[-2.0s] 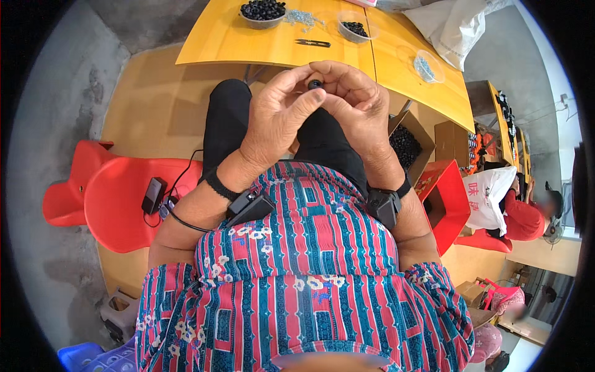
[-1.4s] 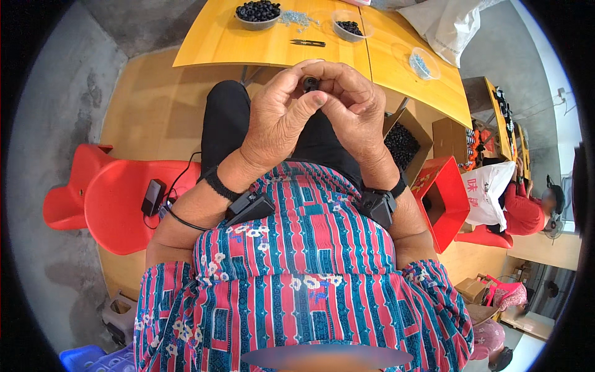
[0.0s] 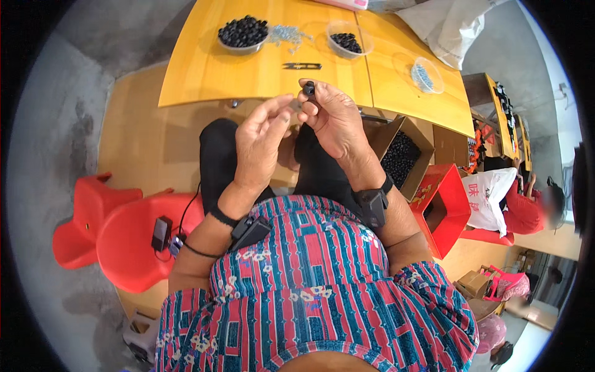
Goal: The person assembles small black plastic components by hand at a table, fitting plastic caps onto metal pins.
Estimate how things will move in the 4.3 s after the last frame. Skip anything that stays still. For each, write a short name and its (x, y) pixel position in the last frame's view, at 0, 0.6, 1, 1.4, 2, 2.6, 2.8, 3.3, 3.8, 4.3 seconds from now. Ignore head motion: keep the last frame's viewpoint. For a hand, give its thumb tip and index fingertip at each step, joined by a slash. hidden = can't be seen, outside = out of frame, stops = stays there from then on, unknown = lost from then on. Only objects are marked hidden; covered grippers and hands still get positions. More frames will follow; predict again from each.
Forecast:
black plastic cap assembly: (309, 89) (351, 50) hidden hidden hidden hidden hidden hidden hidden hidden
round black plastic cap: hidden hidden hidden hidden hidden (261, 49) (258, 54) (264, 69) (270, 88) (272, 97)
left hand: (287, 115)/(290, 98) (283, 133)/(286, 120) (292, 133)/(295, 118) (293, 111)/(295, 97) (283, 98)/(284, 86) (276, 96)/(278, 85) (275, 96)/(276, 85) (255, 92)/(268, 86) (259, 93)/(272, 87) (264, 98)/(275, 93)
right hand: (324, 84)/(306, 84) (353, 53)/(351, 50) (285, 62)/(285, 57) (256, 57)/(255, 47) (253, 62)/(259, 49) (262, 55)/(261, 45) (257, 62)/(254, 48) (264, 75)/(259, 66) (272, 92)/(267, 83) (276, 96)/(268, 91)

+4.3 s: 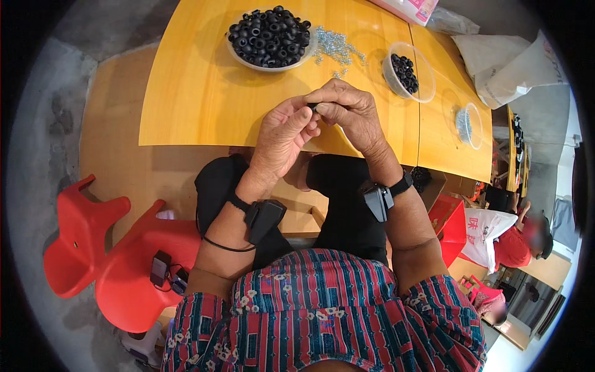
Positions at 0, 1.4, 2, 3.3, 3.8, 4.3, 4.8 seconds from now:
round black plastic cap: (312, 108) (296, 96) (256, 90) (305, 98) (308, 96) (312, 97) (317, 99)
left hand: (304, 108)/(314, 102) (288, 97)/(299, 98) (247, 94)/(259, 91) (295, 98)/(309, 96) (297, 97)/(309, 92) (305, 98)/(312, 92) (311, 101)/(318, 96)
right hand: (317, 107)/(309, 100) (338, 93)/(340, 88) (284, 94)/(288, 87) (327, 104)/(328, 97) (322, 102)/(326, 93) (324, 102)/(327, 88) (328, 101)/(329, 85)

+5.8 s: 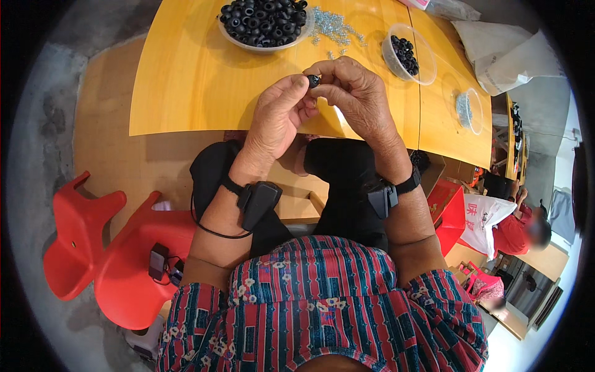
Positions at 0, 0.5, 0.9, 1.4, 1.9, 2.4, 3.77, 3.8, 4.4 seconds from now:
round black plastic cap: (312, 81) (312, 78) (310, 76) (304, 76) (303, 76) (302, 76) (293, 75) stops
left hand: (298, 78)/(313, 79) (298, 77)/(314, 78) (297, 75)/(311, 77) (293, 78)/(309, 78) (290, 78)/(305, 75) (289, 78)/(304, 75) (280, 79)/(294, 75) stops
right hand: (317, 92)/(313, 73) (318, 88)/(318, 73) (320, 85)/(319, 73) (324, 69)/(323, 58) (299, 55)/(288, 39) (297, 51)/(289, 41) (299, 49)/(294, 41) (300, 49)/(295, 41) outside

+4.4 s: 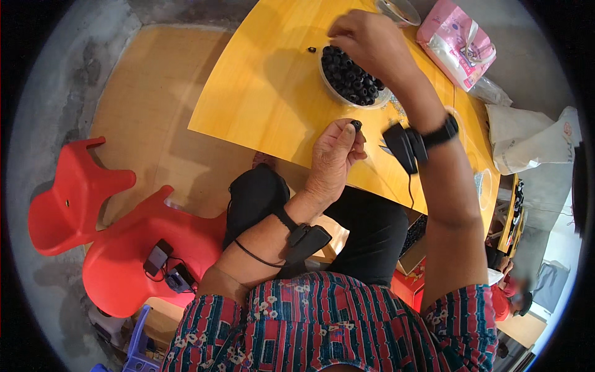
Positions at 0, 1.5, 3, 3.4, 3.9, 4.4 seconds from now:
round black plastic cap: (356, 126) (358, 138) (390, 185) (391, 181) (394, 181) (398, 179)
small black plastic plug: (311, 49) hidden (405, 192) (408, 195) (409, 190) (411, 186)
left hand: (348, 127)/(357, 128) (349, 140)/(359, 138) (384, 189)/(391, 177) (387, 186)/(393, 173) (392, 187)/(395, 171) (399, 186)/(400, 169)
right hand: (338, 44)/(341, 38) (419, 151)/(417, 134) (402, 196)/(411, 180) (408, 196)/(413, 183) (407, 192)/(415, 183) (408, 189)/(419, 181)

